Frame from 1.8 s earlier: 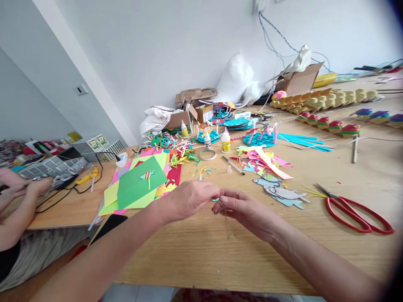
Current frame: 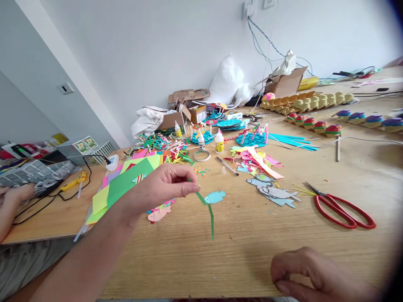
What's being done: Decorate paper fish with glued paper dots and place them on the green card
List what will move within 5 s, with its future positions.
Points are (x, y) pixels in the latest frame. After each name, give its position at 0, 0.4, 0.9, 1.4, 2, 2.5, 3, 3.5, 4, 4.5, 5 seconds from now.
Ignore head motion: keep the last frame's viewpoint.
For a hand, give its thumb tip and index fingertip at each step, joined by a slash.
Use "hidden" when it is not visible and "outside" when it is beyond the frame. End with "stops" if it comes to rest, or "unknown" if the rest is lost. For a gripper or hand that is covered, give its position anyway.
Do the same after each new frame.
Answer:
long green paper strip: (208, 206) (240, 247) (238, 244) (230, 233) (228, 238) (235, 240) (231, 239) stops
left hand: (201, 187)/(194, 194) (228, 211)/(222, 217) (228, 201)/(221, 204) (225, 198)/(218, 199) (223, 196)/(216, 198) (214, 194)/(210, 195) (210, 193)/(209, 195) stops

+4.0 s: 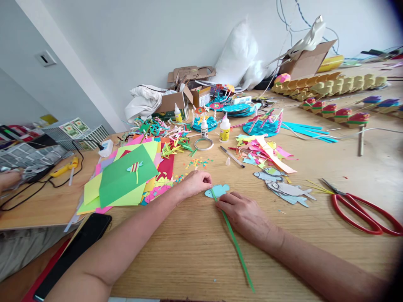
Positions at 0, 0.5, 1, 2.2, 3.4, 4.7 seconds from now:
left hand: (212, 186)/(211, 188) (212, 186)/(211, 187) (211, 186)/(211, 188) (211, 186)/(211, 188) (218, 223)/(221, 205) (225, 236)/(226, 212)
right hand: (223, 209)/(221, 212) (224, 209)/(220, 212) (223, 210)/(220, 212) (225, 208)/(221, 211) (229, 187)/(220, 191) (219, 181)/(214, 184)

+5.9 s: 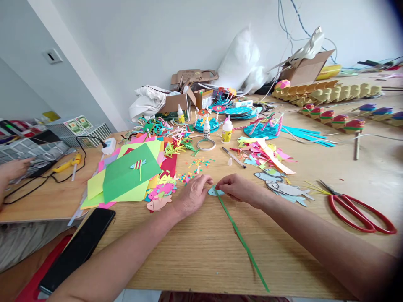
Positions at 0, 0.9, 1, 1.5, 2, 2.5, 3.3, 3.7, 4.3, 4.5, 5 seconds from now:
long green paper strip: (239, 235) (239, 235) (239, 235) (240, 235) (240, 237) (246, 243) (251, 238) (247, 215) (226, 179) (231, 169) (233, 162)
left hand: (204, 189)/(214, 183) (209, 191)/(214, 193) (211, 193)/(214, 193) (213, 196)/(213, 194) (213, 199)/(215, 199) (212, 198)/(215, 199) (212, 198)/(213, 200) (211, 198)/(213, 199) (209, 196)/(214, 198) stops
right hand: (219, 188)/(216, 194) (231, 194)/(226, 200) (232, 196)/(226, 200) (232, 202)/(228, 206) (232, 209)/(231, 212) (234, 211)/(227, 212) (234, 210)/(233, 214) (227, 204)/(222, 199) (221, 183)/(220, 185) (221, 178)/(219, 180) (231, 160)/(230, 161)

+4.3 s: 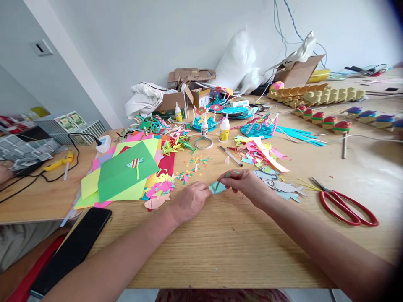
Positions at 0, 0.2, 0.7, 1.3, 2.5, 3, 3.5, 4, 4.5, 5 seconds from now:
long green paper strip: (224, 177) (229, 167) (233, 160) (227, 158) (222, 158) stops
left hand: (207, 194)/(212, 196) (207, 194)/(212, 196) (206, 194)/(213, 196) (206, 193)/(213, 195) (181, 165)/(187, 164) (180, 173)/(185, 172) (188, 172)/(189, 173) (186, 170)/(189, 172) (188, 171)/(189, 173) (206, 177)/(206, 178)
right hand: (219, 181)/(219, 183) (220, 176)/(218, 178) (229, 158)/(228, 159) (226, 152)/(228, 155) (226, 165)/(222, 169) unknown

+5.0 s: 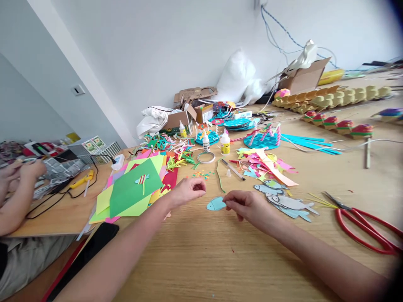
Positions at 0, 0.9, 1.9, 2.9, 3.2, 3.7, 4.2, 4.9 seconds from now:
left hand: (204, 193)/(205, 194) (210, 201)/(214, 200) (210, 200)/(209, 199) (213, 203)/(209, 202) (214, 204)/(210, 204) (213, 204)/(211, 204) (210, 205)/(211, 208) (205, 210)/(212, 211)
right hand: (227, 203)/(222, 206) (210, 201)/(212, 204) (211, 200)/(213, 200) (210, 204)/(212, 203) (211, 205)/(215, 205) (215, 205)/(215, 208) (219, 200)/(217, 205) (216, 200)/(216, 203)

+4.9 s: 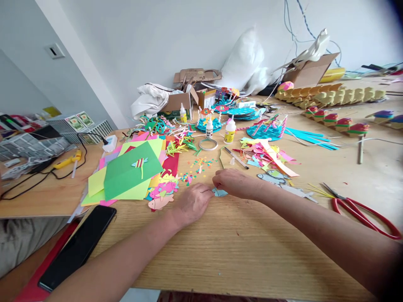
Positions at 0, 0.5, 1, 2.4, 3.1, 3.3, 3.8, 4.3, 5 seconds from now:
left hand: (210, 196)/(216, 197) (210, 197)/(215, 197) (210, 197)/(215, 197) (209, 197)/(215, 197) (209, 197)/(215, 198) (209, 197)/(215, 197) (192, 177)/(197, 177) (187, 173)/(190, 174) (180, 174)/(184, 174)
right hand: (220, 186)/(218, 189) (223, 186)/(219, 189) (220, 184)/(219, 187) (220, 184)/(216, 187) (221, 185)/(218, 187) (222, 183)/(220, 186) (233, 189)/(230, 197) (232, 201)/(229, 209) (237, 209)/(237, 219)

